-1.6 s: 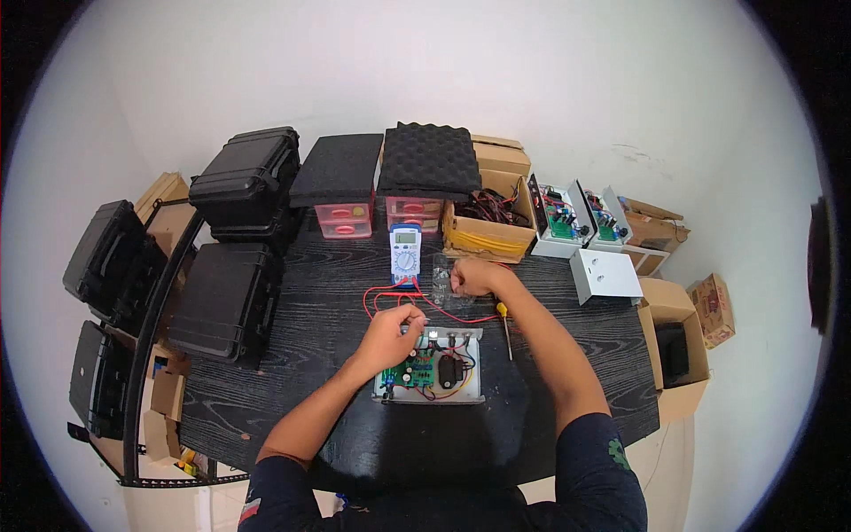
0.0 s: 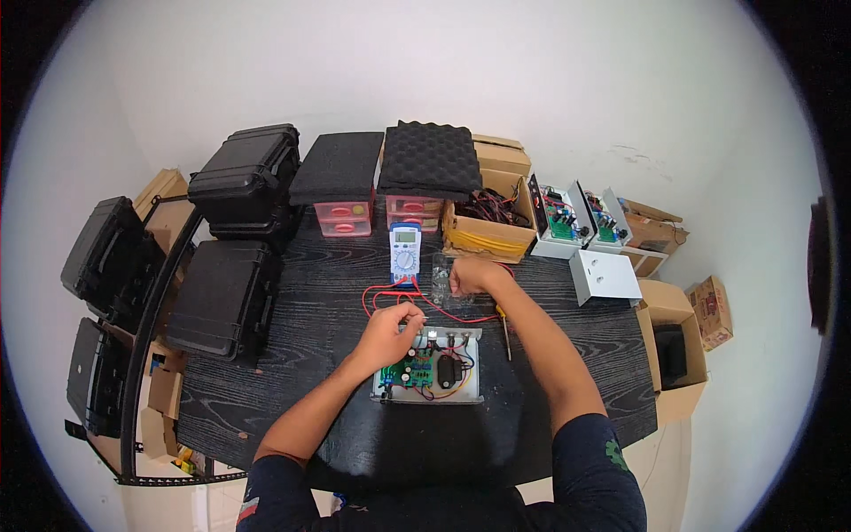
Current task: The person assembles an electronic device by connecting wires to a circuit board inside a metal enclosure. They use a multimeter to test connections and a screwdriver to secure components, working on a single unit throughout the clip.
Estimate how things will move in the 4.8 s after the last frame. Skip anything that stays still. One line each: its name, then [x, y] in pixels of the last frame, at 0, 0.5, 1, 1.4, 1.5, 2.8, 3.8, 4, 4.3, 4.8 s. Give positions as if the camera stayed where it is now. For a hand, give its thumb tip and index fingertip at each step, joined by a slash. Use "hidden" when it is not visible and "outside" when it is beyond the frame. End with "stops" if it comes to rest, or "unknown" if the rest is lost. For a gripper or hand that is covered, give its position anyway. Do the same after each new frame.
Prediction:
left hand: [420, 319]/[420, 320] [421, 319]/[422, 321] [419, 319]/[420, 321] [420, 318]/[421, 320] [420, 318]/[421, 319] [437, 335]/[443, 334] [446, 353]/[452, 343] [441, 355]/[443, 346] [438, 362]/[440, 354] [437, 365]/[442, 355]
right hand: [461, 294]/[457, 290] [463, 291]/[459, 290] [467, 289]/[461, 287] [463, 291]/[460, 285] [460, 289]/[458, 283] [453, 331]/[448, 322] [460, 346]/[452, 343] [461, 357]/[462, 345] [459, 373]/[460, 362] [455, 383]/[459, 357]

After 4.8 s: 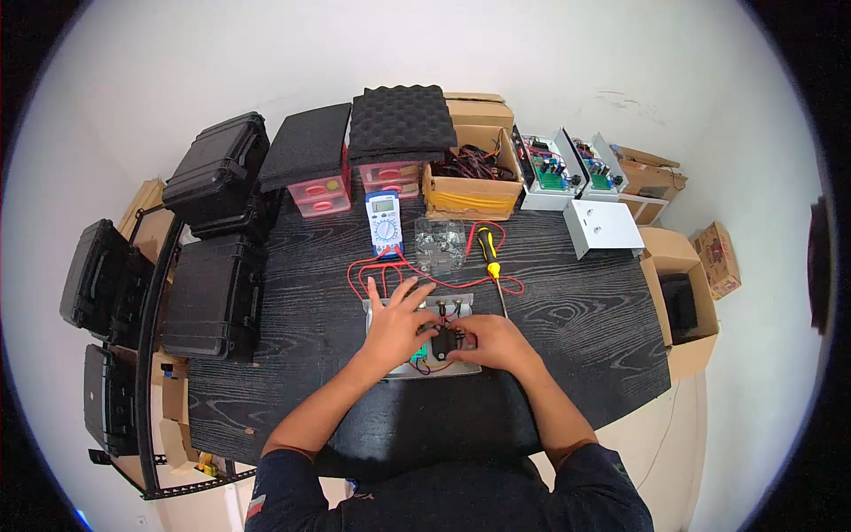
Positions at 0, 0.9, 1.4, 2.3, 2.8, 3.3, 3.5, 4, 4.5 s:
open metal enclosure with circuit board: [425, 342] [429, 334] [425, 305] [422, 312] stops
left hand: [432, 336]/[435, 325] [435, 378]/[439, 321] [426, 372]/[429, 302] [402, 354]/[414, 280] [403, 351]/[435, 297] [414, 354]/[438, 300] stops
right hand: [452, 354]/[454, 325] [490, 301]/[492, 285] [428, 371]/[442, 299] [425, 371]/[438, 303] [431, 365]/[440, 305] [438, 248]/[439, 247] [436, 250]/[436, 249] [432, 254]/[430, 254] [430, 258]/[430, 251]

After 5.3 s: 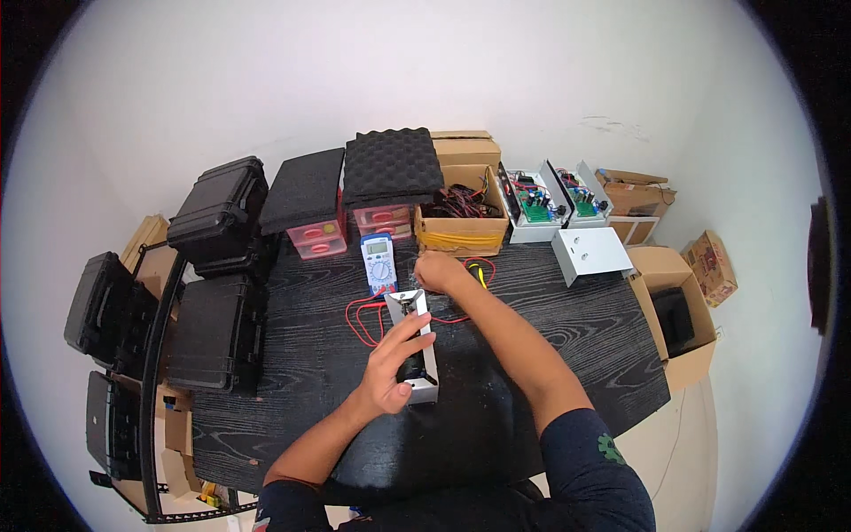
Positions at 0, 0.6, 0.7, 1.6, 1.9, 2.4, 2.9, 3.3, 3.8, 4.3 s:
right hand: [424, 277]/[424, 276] [427, 268]/[429, 269] [432, 261]/[433, 262] [449, 268]/[450, 264] [443, 261]/[445, 259] [435, 336]/[435, 331] [436, 336]/[434, 332] [436, 337]/[434, 330] [438, 342]/[439, 338] [445, 343]/[442, 334]

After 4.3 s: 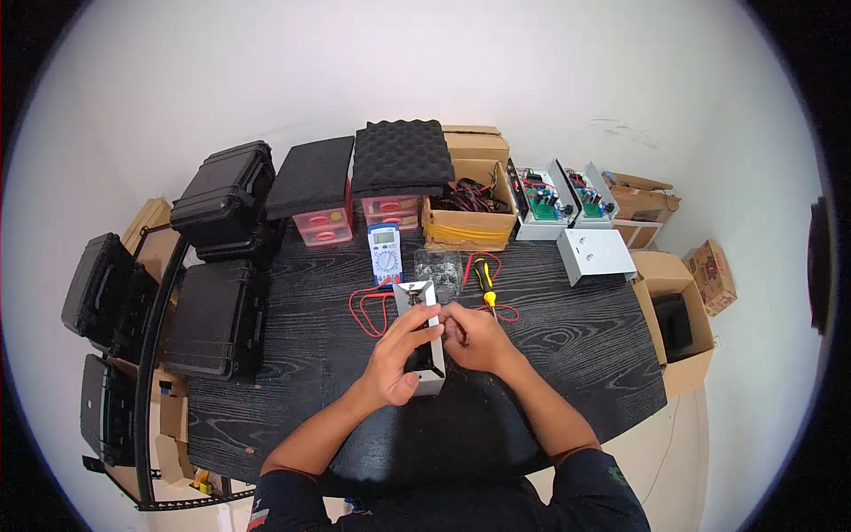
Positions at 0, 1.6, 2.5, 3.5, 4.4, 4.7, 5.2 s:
open metal enclosure with circuit board: [420, 339] [441, 336] [430, 366] stops
yellow and black screwdriver: [489, 297] [489, 297] [500, 274] [458, 327] [450, 326] [447, 325] [473, 348]
left hand: [420, 373]/[439, 327] [434, 394]/[408, 290] [438, 404]/[435, 325] [446, 407]/[434, 323] unknown
right hand: [450, 336]/[448, 327] [453, 316]/[440, 317] [502, 285]/[517, 239] [458, 342]/[467, 306] [446, 346]/[455, 312] [449, 346]/[452, 309] [468, 364]/[489, 322]

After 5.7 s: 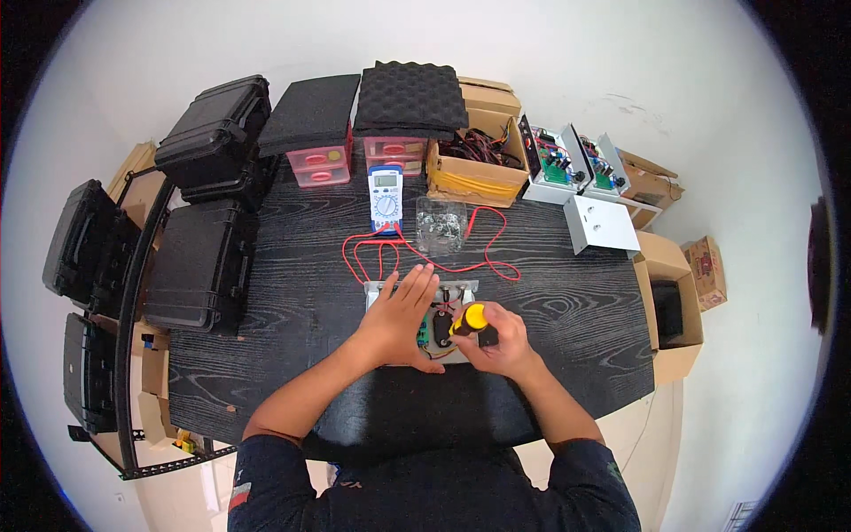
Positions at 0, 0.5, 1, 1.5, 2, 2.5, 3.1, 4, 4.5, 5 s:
open metal enclosure with circuit board: [424, 325] [424, 324] [425, 325] [424, 324] [423, 323] [425, 326] [428, 329] [409, 349] [419, 351] [418, 315]
yellow and black screwdriver: [467, 322] [468, 330] [464, 324] [469, 333] [498, 267] [514, 246] stops
right hand: [458, 335]/[476, 305] [458, 336]/[475, 314] [446, 349]/[467, 320] [460, 339]/[480, 320] [485, 279]/[524, 226] [505, 228]/[513, 214] [465, 305]/[468, 292] [456, 380]/[445, 336] [449, 392]/[437, 309] [439, 361]/[438, 276]

